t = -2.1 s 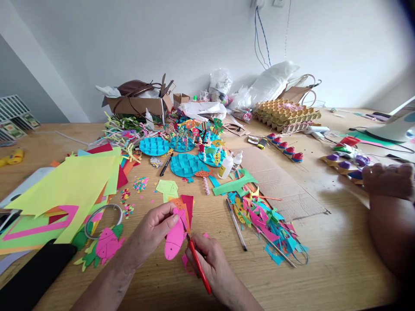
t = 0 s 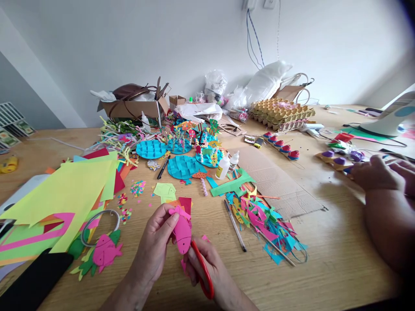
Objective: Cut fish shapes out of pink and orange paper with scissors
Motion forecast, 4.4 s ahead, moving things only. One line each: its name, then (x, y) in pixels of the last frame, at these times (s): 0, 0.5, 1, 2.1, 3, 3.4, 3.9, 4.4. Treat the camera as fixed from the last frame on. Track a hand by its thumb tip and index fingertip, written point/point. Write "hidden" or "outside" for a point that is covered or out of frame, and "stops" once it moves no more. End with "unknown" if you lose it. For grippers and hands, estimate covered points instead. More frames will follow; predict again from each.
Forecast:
pink paper fish: (183, 231) (182, 229) (186, 235) (193, 236) (192, 238) (194, 240) (195, 244) (193, 246)
red-handled scissors: (200, 260) (199, 260) (200, 261) (205, 269) (204, 271) (204, 276) stops
left hand: (181, 212)/(178, 221) (180, 213)/(176, 221) (184, 216)/(181, 225) (184, 222)/(178, 234) (186, 223)/(180, 235) (185, 222)/(178, 235) (185, 222)/(178, 238) (186, 222)/(178, 239)
right hand: (188, 245)/(188, 264) (187, 243)/(190, 264) (188, 241)/(187, 263) (190, 244)/(188, 265) (190, 246)/(189, 268) (194, 250)/(184, 271) (189, 249)/(181, 269) (187, 254)/(179, 269)

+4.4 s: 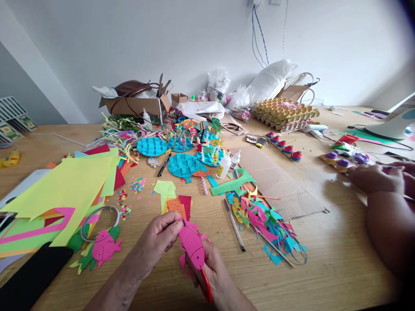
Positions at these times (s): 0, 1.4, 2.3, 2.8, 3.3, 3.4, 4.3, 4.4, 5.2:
pink paper fish: (192, 244) (175, 261) (163, 270) (149, 279) (143, 281) (141, 281) (103, 254) stops
red-handled scissors: (204, 277) (194, 267) (190, 270) (186, 277) (183, 278) (183, 278) (181, 278) (189, 269) (228, 258)
left hand: (185, 220)/(177, 237) (178, 229)/(167, 240) (172, 238)/(158, 243) (162, 248)/(149, 248) (158, 253)/(145, 250) (158, 255)/(146, 252) (95, 241)/(96, 245) (94, 235)/(102, 231) (154, 257)/(156, 272)
right hand: (185, 252)/(177, 266) (179, 254)/(191, 273) (178, 263)/(194, 277) (178, 270)/(193, 281) (176, 273)/(192, 283) (175, 274)/(192, 284) (174, 267)/(190, 280) (180, 259)/(194, 276) (229, 257)/(233, 264)

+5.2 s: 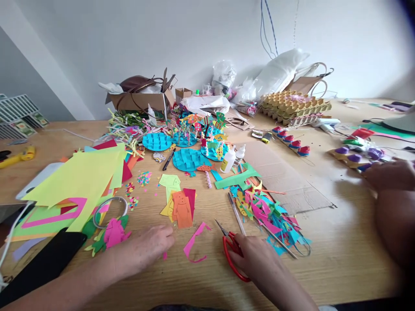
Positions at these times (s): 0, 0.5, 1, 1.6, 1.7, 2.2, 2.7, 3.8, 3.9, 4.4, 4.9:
red-handled scissors: (231, 247) (231, 248) (225, 240) (228, 244) stops
pink paper scraps: (192, 243) (198, 237) (201, 241) (195, 242) (197, 242) (207, 239) (264, 204) hidden hidden hidden hidden
left hand: (161, 244)/(163, 258) (198, 234)/(203, 233) (197, 234)/(200, 242) (202, 225)/(199, 229) (204, 225)/(199, 228) (206, 232)/(208, 218) (197, 233)/(201, 232) (166, 200)/(171, 199) (164, 199)/(170, 198) (174, 202)/(180, 193) (169, 198)/(174, 188)
right hand: (233, 247)/(236, 253) (236, 252)/(233, 251) (231, 243)/(229, 242) (200, 244)/(197, 236) (195, 240)/(193, 243) (205, 224)/(204, 234) (264, 198)/(263, 204) (217, 208)/(213, 217) (207, 211)/(205, 219) (209, 206)/(207, 211) (207, 210)/(205, 215)

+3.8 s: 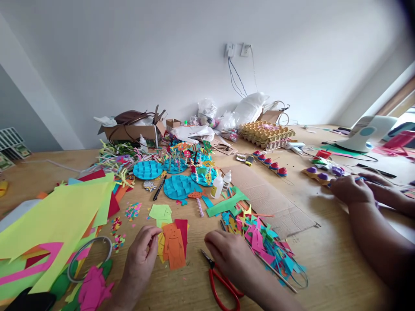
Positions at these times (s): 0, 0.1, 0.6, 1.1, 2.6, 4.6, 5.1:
red-handled scissors: (220, 282) (220, 282) (220, 282) (220, 282) (220, 282) (220, 282) (215, 271)
left hand: (157, 236)/(162, 234) (154, 234)/(161, 232) (165, 236)/(171, 226) (160, 232)/(165, 219) (168, 237)/(177, 234) (172, 246)/(170, 251) (171, 246)/(170, 246)
right hand: (209, 240)/(207, 251) (200, 244)/(199, 254) (202, 238)/(200, 244) (201, 243)/(199, 249) (196, 248)/(191, 251) (253, 236)/(242, 217) (228, 272)/(226, 272)

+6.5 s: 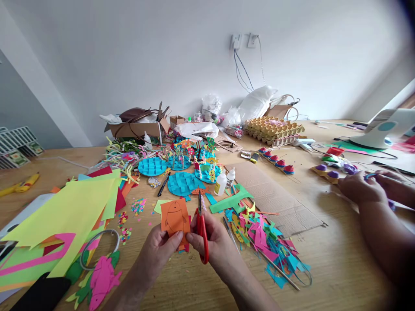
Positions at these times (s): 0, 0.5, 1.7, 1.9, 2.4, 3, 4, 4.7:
red-handled scissors: (202, 227) (194, 264) (199, 267) (200, 268) (202, 269) (201, 268) (203, 272) (203, 274)
orange paper with fish drawing: (176, 220) (160, 211) (167, 214) (169, 215) (171, 215) (171, 216) (173, 218) (174, 223)
left hand: (186, 231)/(188, 232) (173, 218)/(174, 226) (180, 222)/(182, 226) (181, 224)/(183, 228) (182, 224)/(185, 231) (181, 225)/(185, 231) (183, 228)/(187, 239) (182, 233)/(184, 245)
right hand: (185, 236)/(195, 231) (182, 260)/(192, 274) (190, 253)/(191, 277) (190, 254)/(189, 278) (191, 256)/(192, 279) (193, 257)/(192, 280) (191, 262)/(203, 286) (192, 260)/(202, 287)

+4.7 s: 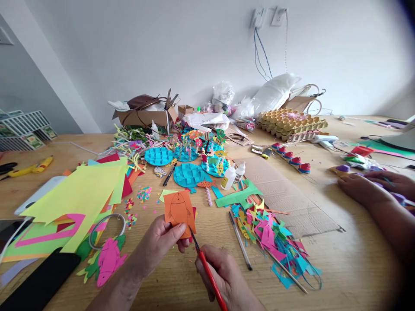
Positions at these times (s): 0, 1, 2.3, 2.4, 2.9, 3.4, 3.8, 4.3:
orange paper with fish drawing: (180, 214) (183, 215) (189, 218) (189, 218) (188, 218) (189, 219) stops
left hand: (188, 225)/(189, 238) (189, 223)/(188, 240) (197, 223)/(192, 233) stops
right hand: (196, 254)/(205, 280) (195, 256)/(208, 277) (203, 253)/(196, 275) (204, 252)/(197, 274) (204, 251)/(199, 275) (206, 252)/(200, 274) (206, 251)/(203, 274) (203, 251)/(203, 273)

